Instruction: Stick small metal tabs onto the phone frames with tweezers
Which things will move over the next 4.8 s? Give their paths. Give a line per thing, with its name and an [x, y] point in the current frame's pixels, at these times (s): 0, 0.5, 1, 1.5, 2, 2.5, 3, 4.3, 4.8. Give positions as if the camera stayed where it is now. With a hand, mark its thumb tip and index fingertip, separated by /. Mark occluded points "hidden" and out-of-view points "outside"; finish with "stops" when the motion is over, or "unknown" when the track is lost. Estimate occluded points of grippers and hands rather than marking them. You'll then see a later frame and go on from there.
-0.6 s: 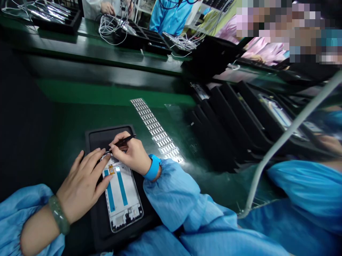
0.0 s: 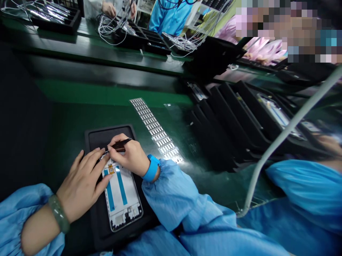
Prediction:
black tweezers: [119, 144] [119, 144] [125, 140] [122, 141] [117, 147] [121, 142] [121, 142] [126, 125] [135, 82]
black tray with phone frame: [120, 187] [120, 187] [120, 187] [120, 187] [120, 187] [120, 187] [120, 187] [122, 186] [102, 88]
left hand: [109, 175]/[111, 156] [109, 175]/[111, 156] [109, 175]/[110, 156] [109, 175]/[110, 156] [109, 175]/[110, 156] [109, 175]/[110, 156] [109, 175]/[111, 156] [108, 174]/[111, 161] [90, 164]/[91, 142]
right hand: [110, 148]/[110, 146] [110, 147]/[110, 145] [114, 144]/[116, 142] [112, 146]/[114, 144] [111, 148]/[110, 147] [112, 145]/[113, 144] [112, 145]/[113, 144] [127, 128]/[125, 122] [134, 86]/[138, 90]

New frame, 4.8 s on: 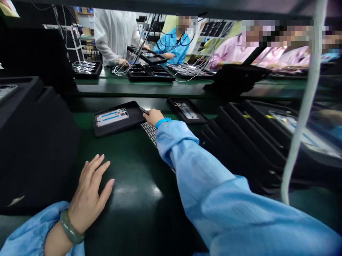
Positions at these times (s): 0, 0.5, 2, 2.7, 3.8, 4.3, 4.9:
black tweezers: [144, 111] hidden [229, 181] [228, 186] hidden hidden outside
black tray with phone frame: [119, 118] [89, 120] stops
black tray with phone frame: [186, 110] [186, 111] [136, 207] [140, 209] stops
left hand: [109, 181]/[111, 162] [116, 184]/[118, 170] [118, 183]/[115, 159] [205, 209]/[208, 200] unknown
right hand: [143, 114]/[148, 116] [186, 127]/[189, 124] [219, 175]/[211, 183] [219, 178]/[218, 184] outside unknown

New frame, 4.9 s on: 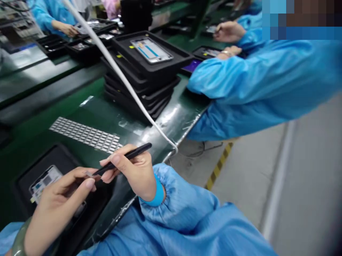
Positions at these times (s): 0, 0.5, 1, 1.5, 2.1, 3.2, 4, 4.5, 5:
black tweezers: [122, 159] [21, 180] [18, 165] [36, 162] [40, 162] [35, 165] [34, 158] [34, 158] [32, 161]
small metal tab: [90, 174] [11, 204] [4, 189] [21, 183] [25, 182] [22, 184] [26, 182] hidden hidden
left hand: [95, 181]/[95, 178] [26, 203]/[35, 214] [26, 207]/[39, 198] [45, 199]/[41, 187] [45, 198]/[42, 187] [45, 196]/[45, 181] stops
right hand: [111, 155]/[109, 161] outside outside/[17, 166] [21, 171]/[38, 163] [26, 171]/[40, 164] [23, 173]/[36, 166] [24, 167]/[30, 163] [24, 168]/[30, 164] [23, 170]/[28, 168]

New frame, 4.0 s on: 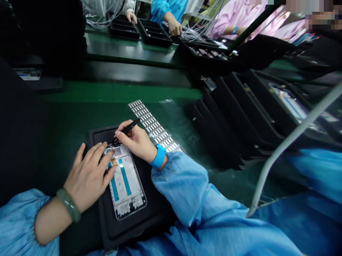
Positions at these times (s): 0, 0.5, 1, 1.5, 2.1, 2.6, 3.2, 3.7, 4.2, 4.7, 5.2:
black tweezers: [126, 130] [126, 130] [125, 131] [126, 132] [124, 134] [122, 138] [126, 132] [123, 136] [123, 135] [122, 137] [117, 142]
right hand: [117, 133]/[118, 130] [117, 133]/[118, 132] [116, 135]/[116, 134] [117, 135]/[117, 134] [115, 137]/[115, 135] [113, 142]/[112, 141] [116, 137]/[117, 133] [115, 138]/[115, 135] [113, 138]/[113, 132] [113, 140]/[111, 136] [111, 143]/[108, 140]

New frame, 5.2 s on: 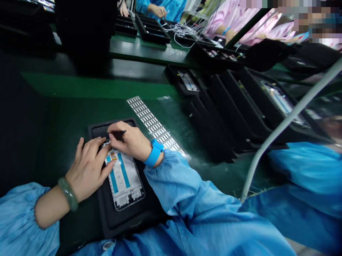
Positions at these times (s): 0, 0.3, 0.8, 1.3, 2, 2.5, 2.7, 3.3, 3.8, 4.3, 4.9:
black tweezers: [118, 134] [126, 127] [124, 128] [124, 127] [125, 127] [123, 128] [122, 130] [126, 126] [124, 129] [125, 131] [279, 137]
left hand: [112, 160]/[112, 144] [113, 160]/[114, 144] [114, 159]/[114, 143] [114, 160]/[114, 144] [114, 160]/[114, 144] [114, 160]/[114, 143] [114, 160]/[114, 144] [114, 159]/[114, 144] [114, 160]/[114, 143] [115, 160]/[114, 144] [169, 159]/[148, 152]
right hand: [111, 135]/[108, 132] [117, 130]/[116, 128] [116, 130]/[115, 128] [116, 129]/[114, 128] [116, 129]/[115, 128] [115, 131]/[114, 130] [114, 132]/[113, 130] [115, 128]/[115, 128] [114, 130]/[114, 130] [116, 132]/[114, 132] [226, 123]/[225, 120]

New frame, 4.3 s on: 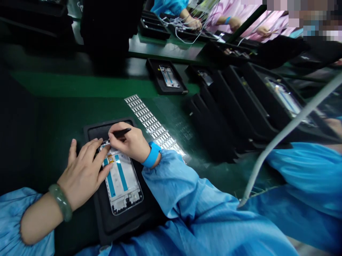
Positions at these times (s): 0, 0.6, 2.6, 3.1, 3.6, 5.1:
black tweezers: [120, 134] [294, 147] [220, 144] [199, 149] [200, 152] [175, 143]
black tray with phone frame: [122, 180] [119, 178] hidden hidden hidden [88, 67]
black tray with phone frame: [167, 77] [167, 77] [166, 74] [152, 115] [133, 169] [133, 178]
left hand: [110, 163]/[110, 147] [167, 162]/[145, 154] [150, 92]/[144, 86] unknown
right hand: [110, 135]/[108, 135] [230, 129]/[228, 125] [213, 138]/[205, 142] [190, 148]/[190, 147] [191, 153]/[190, 151] [165, 142]/[162, 137]

